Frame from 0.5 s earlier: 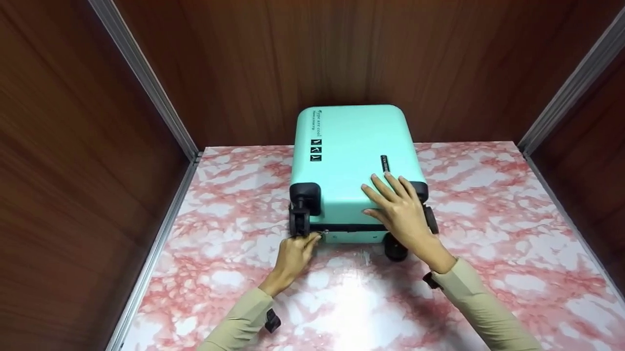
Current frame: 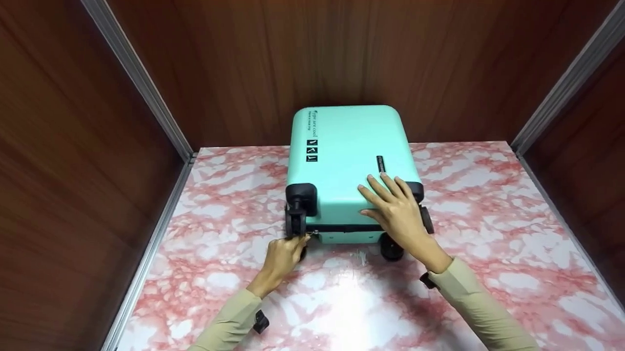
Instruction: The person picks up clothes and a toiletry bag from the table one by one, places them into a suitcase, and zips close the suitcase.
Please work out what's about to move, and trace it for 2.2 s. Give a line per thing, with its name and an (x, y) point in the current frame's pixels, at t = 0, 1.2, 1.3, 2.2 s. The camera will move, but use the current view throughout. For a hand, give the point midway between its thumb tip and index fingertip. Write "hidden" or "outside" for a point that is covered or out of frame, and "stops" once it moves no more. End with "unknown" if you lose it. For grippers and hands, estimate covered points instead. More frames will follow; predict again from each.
metal suitcase zipper pull: (312, 233) (283, 214) stops
left hand: (311, 238) (285, 217) stops

